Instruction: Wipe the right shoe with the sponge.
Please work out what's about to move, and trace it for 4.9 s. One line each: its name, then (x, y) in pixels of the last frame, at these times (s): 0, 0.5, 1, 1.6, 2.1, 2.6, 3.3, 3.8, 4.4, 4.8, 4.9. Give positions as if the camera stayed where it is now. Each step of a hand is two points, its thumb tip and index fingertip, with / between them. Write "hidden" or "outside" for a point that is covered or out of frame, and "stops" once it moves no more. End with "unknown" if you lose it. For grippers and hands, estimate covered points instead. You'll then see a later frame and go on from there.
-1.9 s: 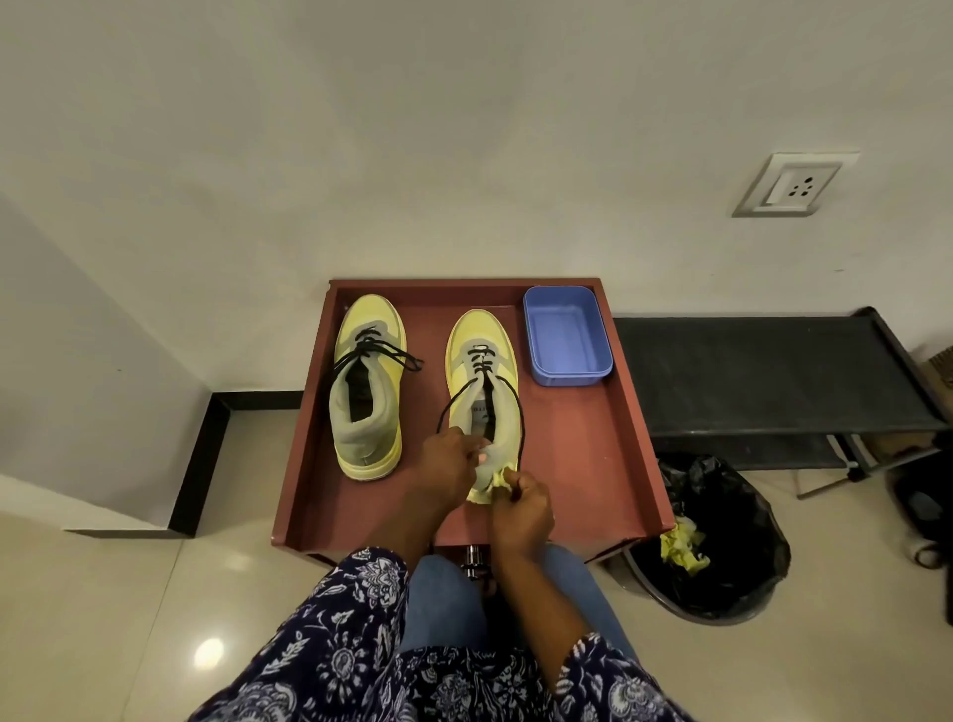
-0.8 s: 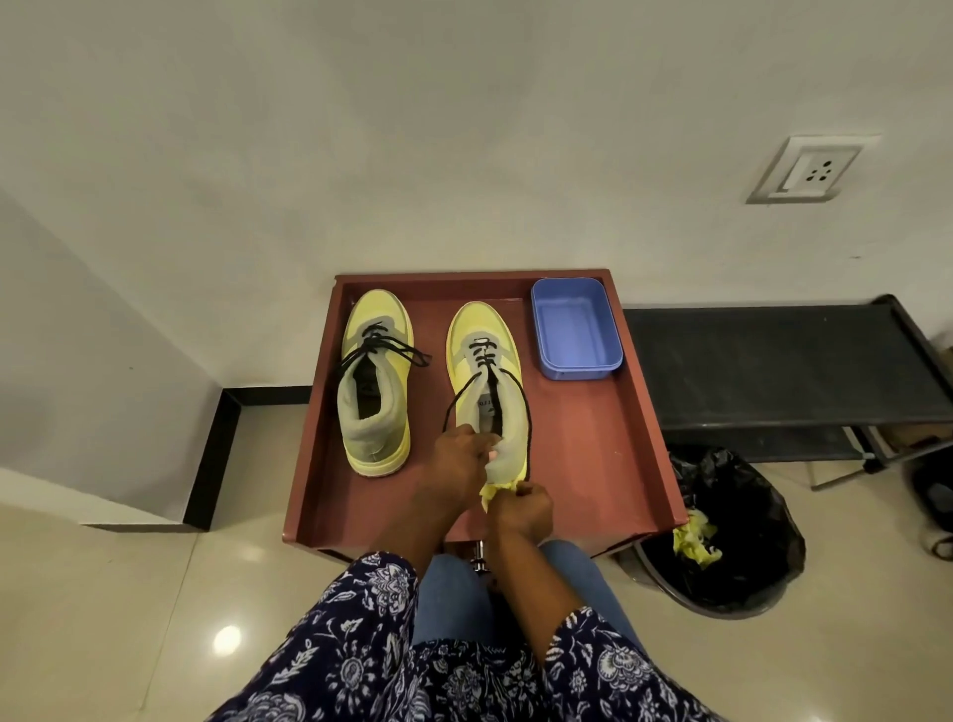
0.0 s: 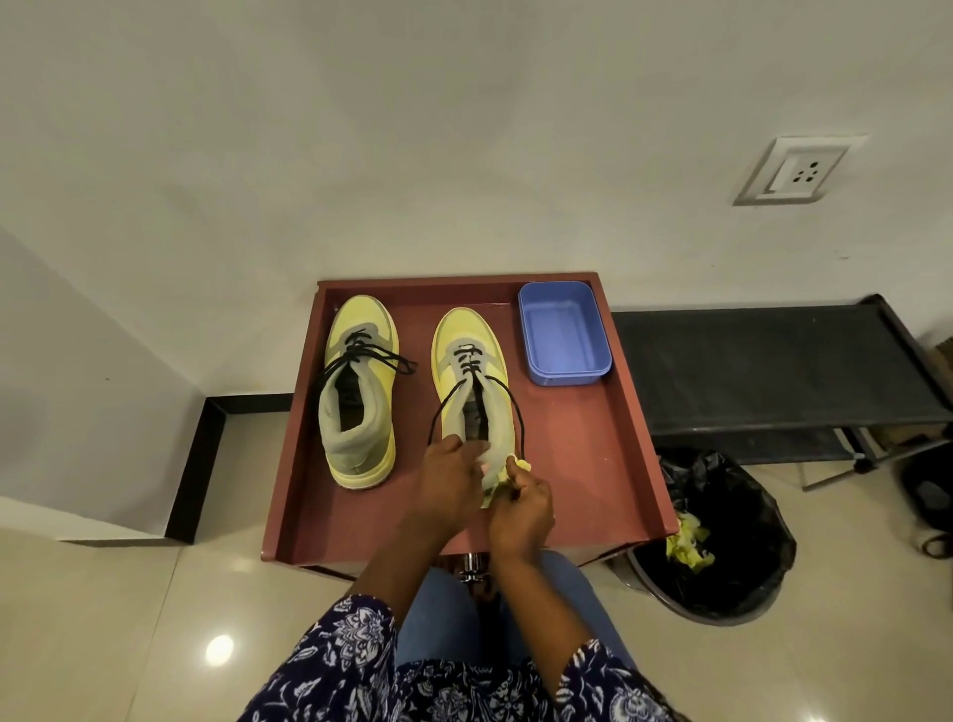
small crumpled yellow sponge wipe: (509, 472) (510, 401) (510, 460) (515, 444) (499, 487) (515, 418) (499, 490) (526, 387) (507, 436) (508, 391) (510, 394)
left hand: (484, 455)/(484, 435) (478, 465)/(484, 447) (478, 459)/(481, 441) (477, 461)/(479, 446) (486, 468)/(485, 450) (477, 486)/(486, 468) (472, 487)/(477, 469) (483, 474)/(479, 463) (491, 455)/(479, 447) (491, 453)/(480, 452) (485, 443)/(479, 439)
right hand: (507, 481)/(510, 459) (518, 414)/(505, 393) (511, 470)/(511, 450) (513, 464)/(512, 441) (509, 493)/(501, 486) (512, 431)/(510, 407) (506, 493)/(502, 473) (534, 393)/(525, 376) (513, 447)/(507, 425) (509, 396)/(504, 382) (512, 404)/(506, 386)

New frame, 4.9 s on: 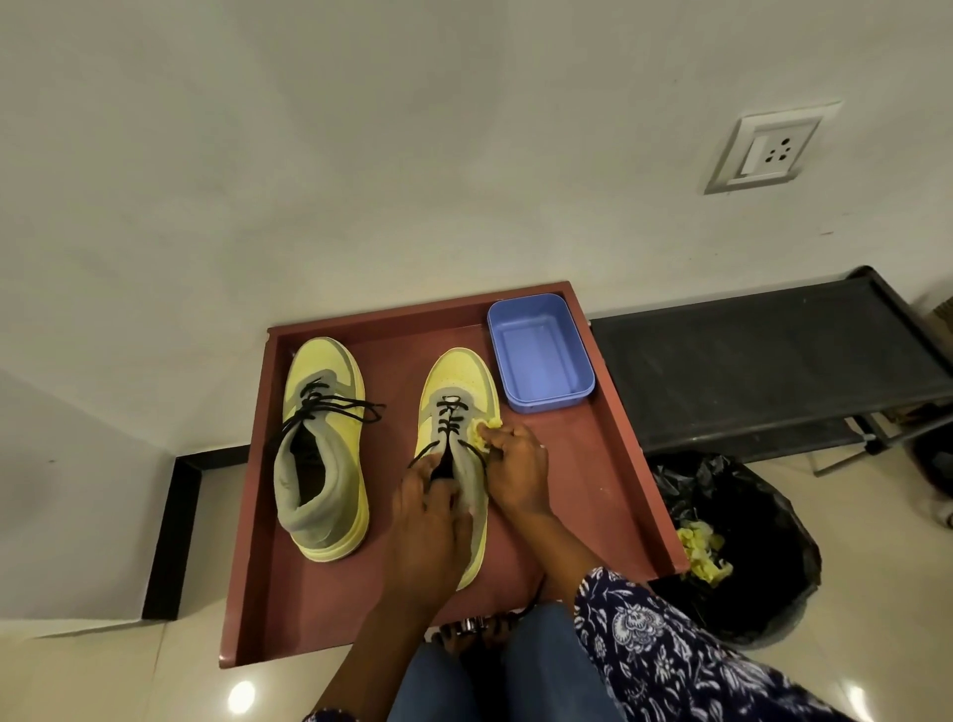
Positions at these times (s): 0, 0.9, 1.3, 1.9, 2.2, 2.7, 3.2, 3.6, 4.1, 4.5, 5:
small crumpled yellow sponge wipe: (487, 432) (482, 421) (481, 462) (493, 434) (493, 445) (483, 416) (477, 425) (474, 469) (477, 416) (478, 381) (485, 453)
left hand: (460, 499)/(454, 492) (431, 485)/(447, 450) (431, 485)/(446, 446) (434, 475)/(448, 448) stops
right hand: (490, 442)/(482, 422) (492, 429)/(482, 410) (487, 481)/(481, 455) (495, 439)/(492, 421) (494, 462)/(489, 435) (487, 424)/(483, 401) (483, 438)/(472, 416) (485, 494)/(468, 461) (471, 417)/(467, 425) (483, 397)/(478, 368) (484, 473)/(475, 446)

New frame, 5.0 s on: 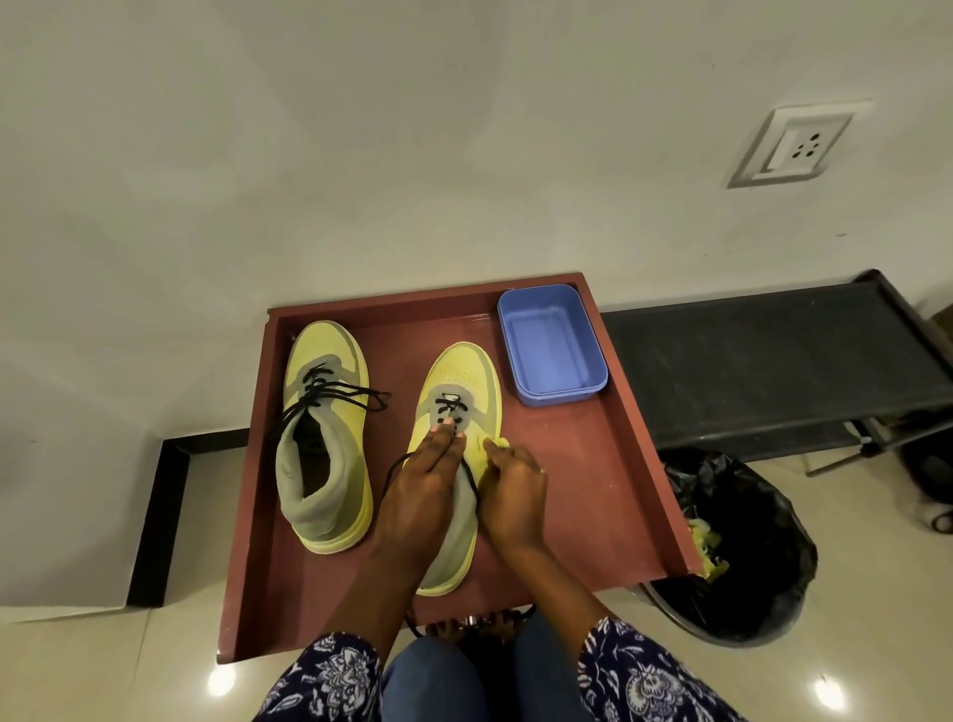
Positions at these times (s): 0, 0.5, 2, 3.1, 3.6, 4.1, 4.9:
yellow and grey sneaker with untied laces: (451, 463) (443, 500) (436, 499) stops
small crumpled yellow sponge wipe: (494, 447) (488, 483) (485, 381) (443, 391) (430, 399) (429, 396) (477, 419)
left hand: (445, 466)/(456, 438) (419, 506)/(447, 481) (414, 505)/(448, 480) (417, 504)/(445, 471) stops
right hand: (493, 467)/(484, 438) (495, 493)/(490, 463) (497, 393)/(486, 369) (454, 388)/(433, 388) (446, 398)/(430, 400) (449, 415)/(421, 406) (476, 470)/(462, 434)

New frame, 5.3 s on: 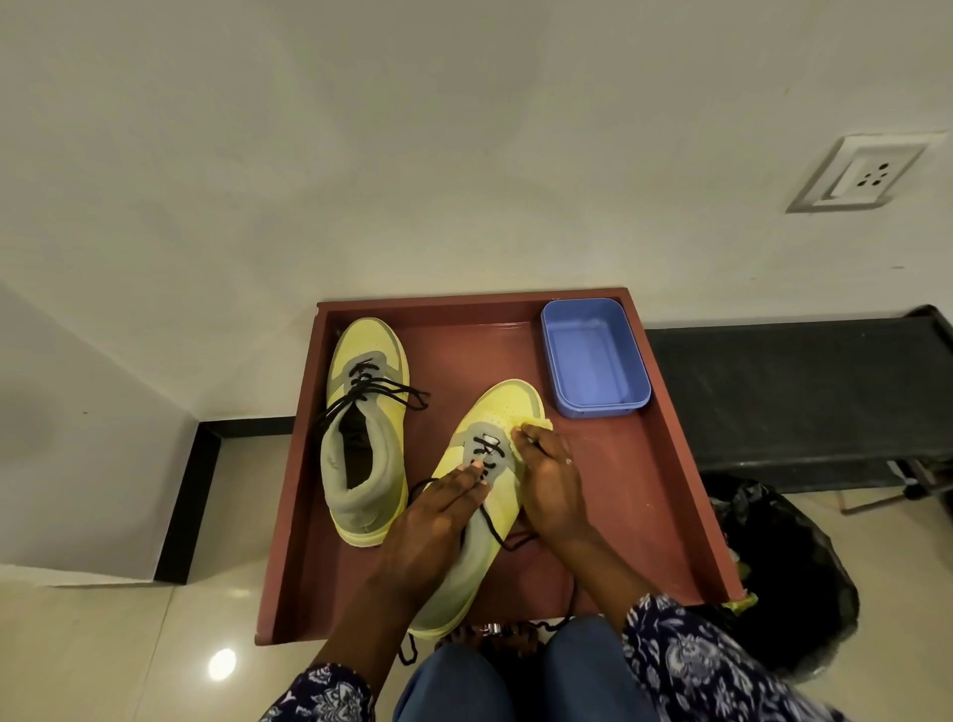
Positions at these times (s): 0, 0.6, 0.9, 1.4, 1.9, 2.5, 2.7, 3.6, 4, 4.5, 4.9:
yellow and grey sneaker with untied laces: (476, 503) (476, 504) (475, 504) (475, 502) (476, 503) (476, 504) (478, 508) (489, 507) (495, 522) (524, 535) (539, 524)
small crumpled yellow sponge wipe: (529, 427) (532, 402) (518, 477) (532, 417) (537, 400) (528, 478) (524, 495) (609, 496) (637, 480) (635, 476) (647, 470)
left hand: (455, 506)/(488, 475) (456, 503)/(486, 472) (458, 505)/(485, 475) (456, 506)/(488, 477) (456, 502)/(487, 475) (452, 504)/(484, 471) (453, 506)/(485, 472) (475, 494)/(483, 479) (475, 506)/(480, 491) (526, 515)/(528, 499) (535, 505)/(537, 480)
right hand: (519, 476)/(513, 437) (525, 435)/(518, 406) (515, 515)/(503, 479) (541, 438)/(532, 408) (544, 423)/(533, 395) (526, 503)/(517, 468) (524, 517)/(514, 482) (624, 512)/(620, 484) (651, 486)/(640, 463) (642, 466)/(640, 464) (649, 485)/(643, 461)

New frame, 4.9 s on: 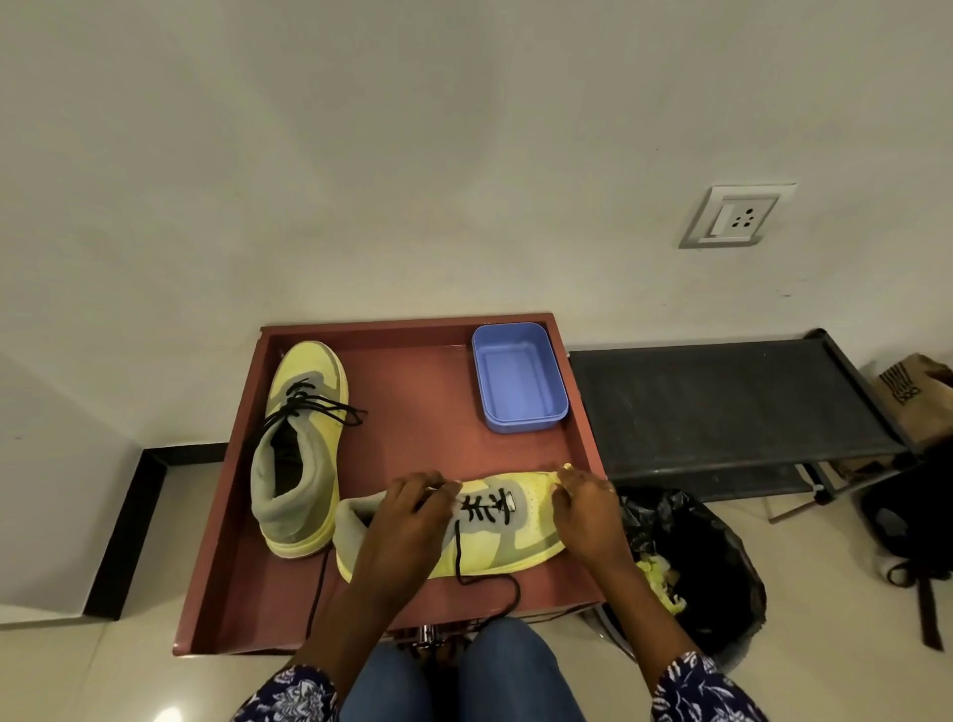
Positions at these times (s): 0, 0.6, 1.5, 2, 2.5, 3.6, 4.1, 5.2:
small crumpled yellow sponge wipe: (560, 476) (558, 478) (544, 472) (516, 465) (555, 514) (462, 482) (530, 471) (561, 479)
left hand: (448, 507)/(454, 486) (460, 512)/(458, 493) (457, 506)/(456, 491) (444, 518)/(452, 487) (444, 519)/(457, 489) (444, 519)/(455, 489) (444, 519)/(455, 488) (448, 511)/(433, 510)
right hand: (560, 489)/(558, 468) (578, 511)/(557, 479) (567, 477)/(537, 464) (533, 479)/(505, 462) (531, 526)/(539, 526) (481, 471)/(456, 471) (538, 468)/(520, 460) (586, 488)/(561, 472)

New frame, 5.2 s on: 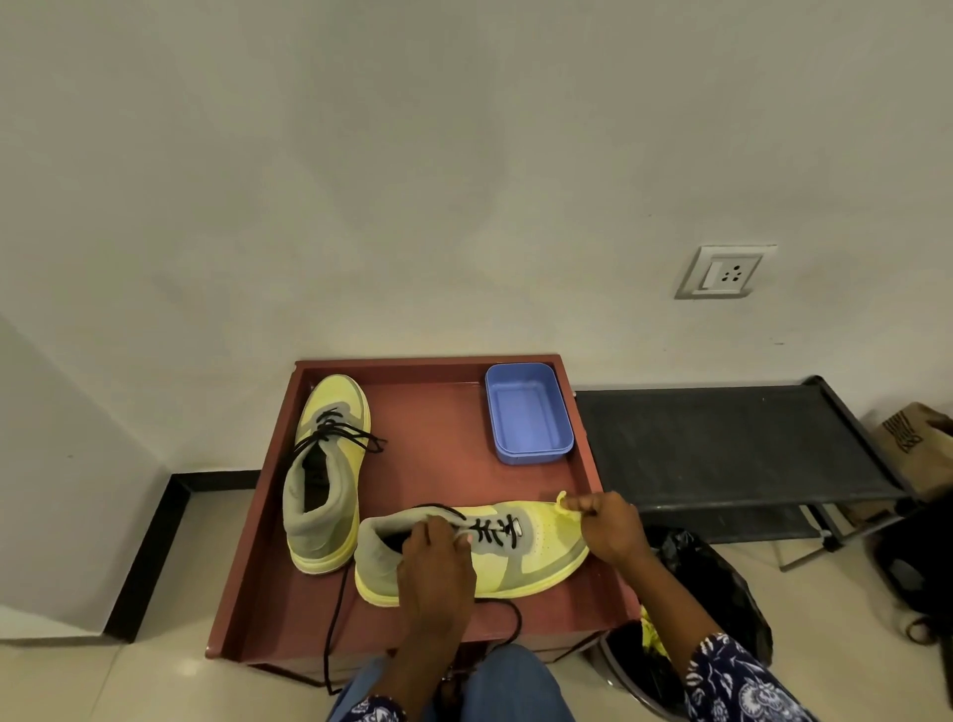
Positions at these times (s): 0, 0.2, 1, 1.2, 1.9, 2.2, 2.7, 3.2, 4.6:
yellow and grey sneaker with untied laces: (468, 551) (469, 550) (480, 519) (469, 499) (436, 514) stops
small crumpled yellow sponge wipe: (566, 508) (571, 511) (589, 515) (582, 521) (503, 550) (476, 553) (467, 578) (457, 572) (449, 622)
left hand: (461, 532)/(446, 532) (461, 537)/(451, 520) (465, 498)/(471, 493) (439, 466)/(451, 459) (406, 476)/(418, 469) (440, 520)/(409, 501) (449, 531)/(411, 482) stops
right hand: (589, 516)/(566, 502) (596, 523)/(571, 507) (600, 521)/(586, 504) (575, 519)/(574, 506) (505, 552)/(494, 532) (497, 565)/(483, 537) (480, 592)/(473, 584) (471, 585)/(455, 566) (453, 659)/(457, 654)

